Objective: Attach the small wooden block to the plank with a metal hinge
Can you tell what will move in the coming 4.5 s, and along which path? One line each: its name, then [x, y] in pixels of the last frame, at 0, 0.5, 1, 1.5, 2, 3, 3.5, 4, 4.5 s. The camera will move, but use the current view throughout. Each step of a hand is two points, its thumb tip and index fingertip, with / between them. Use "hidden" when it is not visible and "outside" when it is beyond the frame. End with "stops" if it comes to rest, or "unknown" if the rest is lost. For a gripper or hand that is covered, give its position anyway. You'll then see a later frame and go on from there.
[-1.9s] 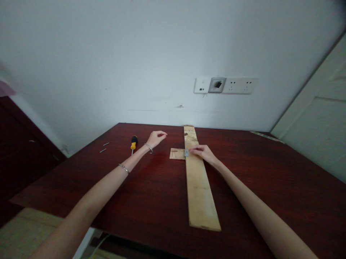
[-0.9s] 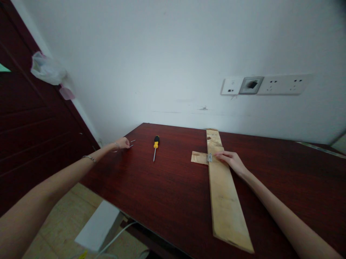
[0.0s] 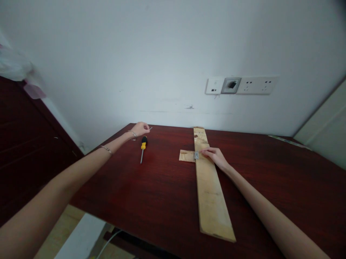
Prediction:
small metal screw: [150, 128] [196, 142] [199, 147] [201, 148] [198, 148] [194, 151] stops
left hand: [149, 131]/[149, 132] [195, 145]/[195, 145] [197, 151]/[198, 151] [190, 166]/[191, 151] [191, 163]/[190, 152] stops
right hand: [203, 152]/[200, 153] [203, 149]/[200, 147] [200, 148]/[201, 148] [200, 148]/[200, 148] [196, 147]/[195, 147] [195, 150]/[193, 150] stops

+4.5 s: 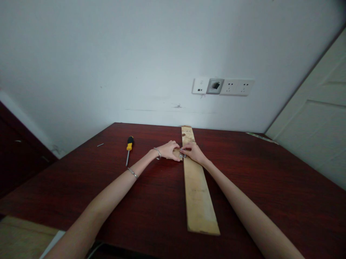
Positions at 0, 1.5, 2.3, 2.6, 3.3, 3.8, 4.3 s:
small metal screw: [100, 145] [100, 145] [100, 145] [100, 145] [101, 145] [128, 126] [184, 134]
left hand: [179, 162]/[179, 151] [179, 162]/[181, 149] [99, 142]/[98, 141] [98, 147]/[96, 146] [101, 148]/[98, 148] [127, 128]/[127, 129] [181, 136]/[181, 137]
right hand: [181, 151]/[180, 151] [187, 146]/[185, 144] [187, 147]/[185, 146] [187, 147]/[184, 146] [187, 147]/[184, 146] [186, 145]/[184, 145] [188, 137]/[187, 136]

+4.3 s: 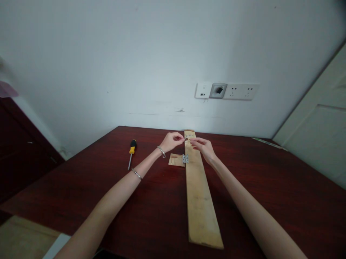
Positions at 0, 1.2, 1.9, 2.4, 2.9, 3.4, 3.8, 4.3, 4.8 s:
small metal screw: [186, 139] [185, 157] [183, 159] stops
left hand: [184, 140]/[184, 141] [182, 169]/[181, 156] [182, 168]/[181, 157] [182, 167]/[181, 156] [182, 167]/[181, 155] [183, 166]/[181, 156] [182, 168]/[181, 156] [180, 166]/[182, 152] [137, 137]/[135, 135]
right hand: [191, 141]/[190, 141] [185, 155]/[184, 156] [183, 157]/[183, 156] [183, 160]/[182, 159] [182, 161]/[182, 159] [183, 161]/[183, 161] [188, 155]/[186, 151] [192, 150]/[190, 147] [192, 149]/[190, 148]

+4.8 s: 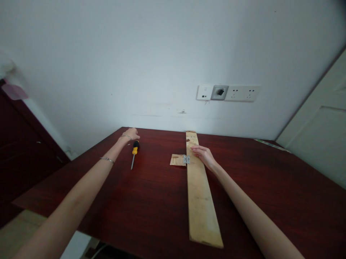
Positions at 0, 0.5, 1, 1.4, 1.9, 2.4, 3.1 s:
yellow and black screwdriver: [135, 151] [136, 151] [142, 142] [179, 128] [196, 128] [191, 126] [186, 131]
left hand: [140, 138]/[138, 136] [141, 144]/[135, 146] [145, 135]/[141, 137] [184, 119]/[183, 117] [193, 125]/[191, 119] [179, 162]/[183, 148] [180, 169]/[183, 157]
right hand: [193, 150]/[192, 149] [193, 150]/[192, 149] [197, 143]/[195, 142] [188, 128]/[190, 118] [193, 127]/[198, 110] [190, 127]/[197, 110] [185, 133]/[189, 117]

